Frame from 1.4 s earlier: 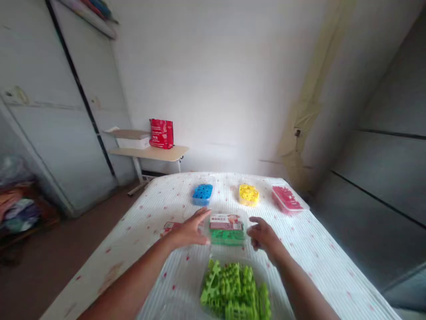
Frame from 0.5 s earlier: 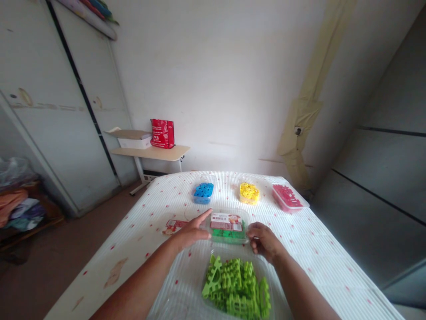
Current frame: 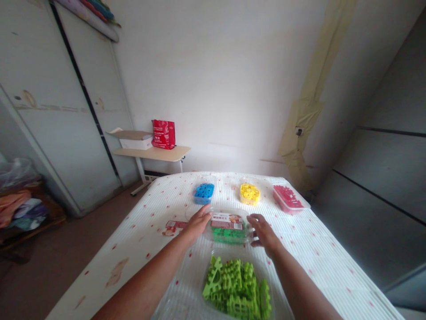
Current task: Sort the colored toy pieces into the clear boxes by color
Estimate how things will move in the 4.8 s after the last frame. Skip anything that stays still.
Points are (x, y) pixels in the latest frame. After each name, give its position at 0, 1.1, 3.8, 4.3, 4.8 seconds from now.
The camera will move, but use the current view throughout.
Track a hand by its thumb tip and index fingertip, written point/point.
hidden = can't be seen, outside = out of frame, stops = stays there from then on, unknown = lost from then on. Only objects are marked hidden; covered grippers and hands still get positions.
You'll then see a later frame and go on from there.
lidded clear box of dark green pieces: (228, 228) (232, 227) (317, 241) stops
left hand: (211, 212)/(211, 204) (216, 219)/(210, 204) unknown
right hand: (247, 217)/(248, 217) (244, 222)/(246, 215) (327, 250)/(336, 261) (343, 298)/(339, 294) (299, 290)/(302, 296)

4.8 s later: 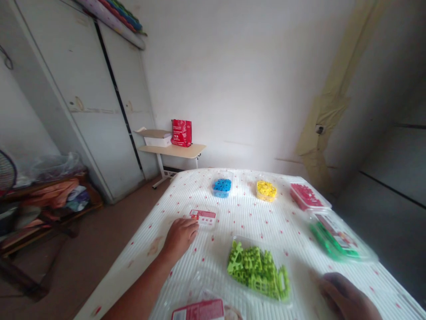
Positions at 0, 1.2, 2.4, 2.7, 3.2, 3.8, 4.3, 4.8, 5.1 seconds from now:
clear lid with red and white label: (202, 218) (262, 262) (259, 262) (258, 263) (215, 225) (198, 238) (207, 236) stops
clear lid with red and white label: (198, 311) (198, 311) (198, 311) (198, 311) (198, 311) outside (265, 258) (252, 260) (251, 261)
left hand: (194, 230)/(200, 230) (256, 287)/(261, 288) (233, 248)/(236, 241) (232, 249)/(237, 245) (196, 224)/(199, 223) (180, 234)/(180, 228) (208, 235)/(212, 231) (230, 248)/(229, 240) (226, 250)/(228, 235)
right hand: (316, 280)/(319, 287) (294, 264)/(287, 255) (286, 270)/(279, 251) (286, 271)/(278, 252) (256, 302)/(250, 276) outside/(185, 307) (270, 295)/(260, 238) (255, 302)/(249, 245) (252, 303)/(246, 245)

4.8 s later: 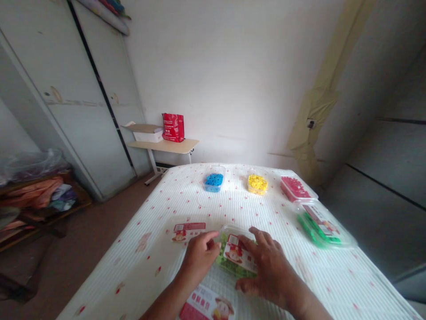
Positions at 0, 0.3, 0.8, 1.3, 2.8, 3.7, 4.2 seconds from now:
clear lid with red and white label: (241, 252) (241, 253) (247, 254) (247, 253) (187, 232) (193, 232) (193, 232)
clear lid with pink and white barcode label: (209, 305) (209, 305) (209, 305) (209, 305) hidden (242, 254) (245, 255)
left hand: (220, 242)/(219, 233) (216, 243)/(218, 229) (215, 248)/(217, 230) (214, 247)/(216, 232) (168, 223)/(170, 217) (215, 247)/(222, 229) (216, 246)/(225, 230)
right hand: (243, 292)/(239, 238) (240, 293)/(236, 238) (266, 239)/(261, 236) (268, 241)/(261, 238) unknown

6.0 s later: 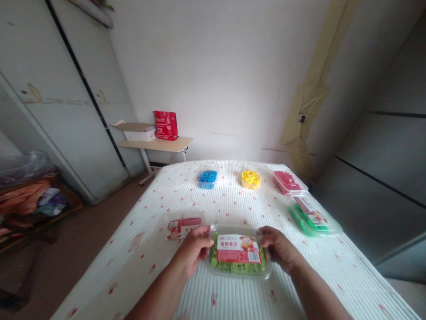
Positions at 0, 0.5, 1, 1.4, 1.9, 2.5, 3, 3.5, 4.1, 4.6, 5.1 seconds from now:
clear lid with pink and white barcode label: (238, 248) (239, 248) (238, 248) (238, 247) (242, 248) (239, 223) (231, 231) (235, 239) (238, 247) stops
left hand: (214, 243)/(216, 234) (213, 241)/(214, 222) (213, 239)/(216, 223) (211, 237)/(213, 222) (225, 209)/(232, 201) (221, 236)/(216, 218) (209, 237)/(210, 218) (209, 237)/(213, 218) (212, 236)/(216, 223) (216, 235)/(215, 232) (215, 238)/(217, 238)
right hand: (263, 246)/(259, 236) (259, 234)/(254, 232) (255, 231)/(255, 233) (257, 230)/(254, 232) (256, 233)/(251, 229) (264, 239)/(263, 237) (251, 257)/(242, 258) (272, 229)/(267, 223) (267, 238)/(258, 229) (264, 237)/(259, 233) (261, 237)/(261, 241)

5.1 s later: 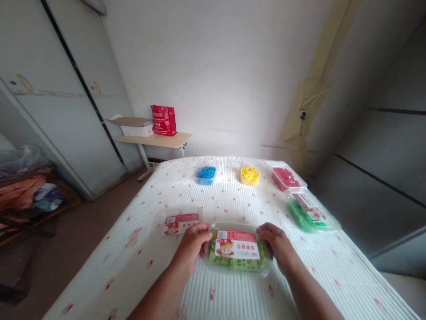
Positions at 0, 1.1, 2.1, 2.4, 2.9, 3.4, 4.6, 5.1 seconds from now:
clear box of lime green pieces: (238, 252) (239, 251) (246, 254) (246, 250) (244, 250) (239, 250) (245, 240) (247, 231)
clear box of yellow pieces: (250, 175) (250, 175) (250, 175) (250, 175) (250, 175) (250, 175) (253, 169) (250, 223)
clear lid with pink and white barcode label: (237, 244) (237, 243) (242, 244) (240, 242) (239, 241) (236, 242) (245, 231) (247, 219)
left hand: (213, 234)/(215, 234) (212, 233)/(210, 219) (237, 261)/(240, 239) (235, 256)/(238, 240) (234, 258)/(236, 244) (188, 233)/(192, 224) (220, 263)/(221, 223) (228, 230)/(225, 208)
right hand: (259, 233)/(259, 236) (256, 229)/(258, 236) (257, 227)/(260, 237) (259, 227)/(262, 237) (259, 228)/(262, 237) (265, 201)/(265, 201) (263, 179)/(263, 176) (281, 238)/(279, 233)

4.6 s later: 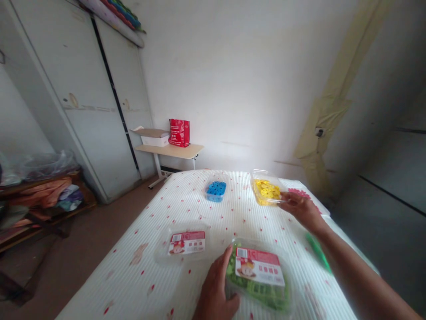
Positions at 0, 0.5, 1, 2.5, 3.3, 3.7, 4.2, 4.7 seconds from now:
clear box of lime green pieces: (258, 276) (260, 264) (262, 253) stops
clear box of yellow pieces: (267, 190) (266, 259) (231, 318) outside stops
clear lid with pink and white barcode label: (259, 266) (261, 251) (262, 238) (226, 309) stops
left hand: (227, 300)/(231, 249) (238, 259)/(235, 232) (203, 295)/(209, 266) (196, 292)/(198, 268) (202, 289)/(203, 269) (202, 285)/(206, 269) (203, 264)/(206, 265) (202, 265)/(205, 270)
right hand: (278, 203)/(278, 199) (305, 286)/(302, 279) (287, 311)/(263, 286) outside/(262, 288) (255, 292)/(262, 312) (255, 287)/(258, 306) stops

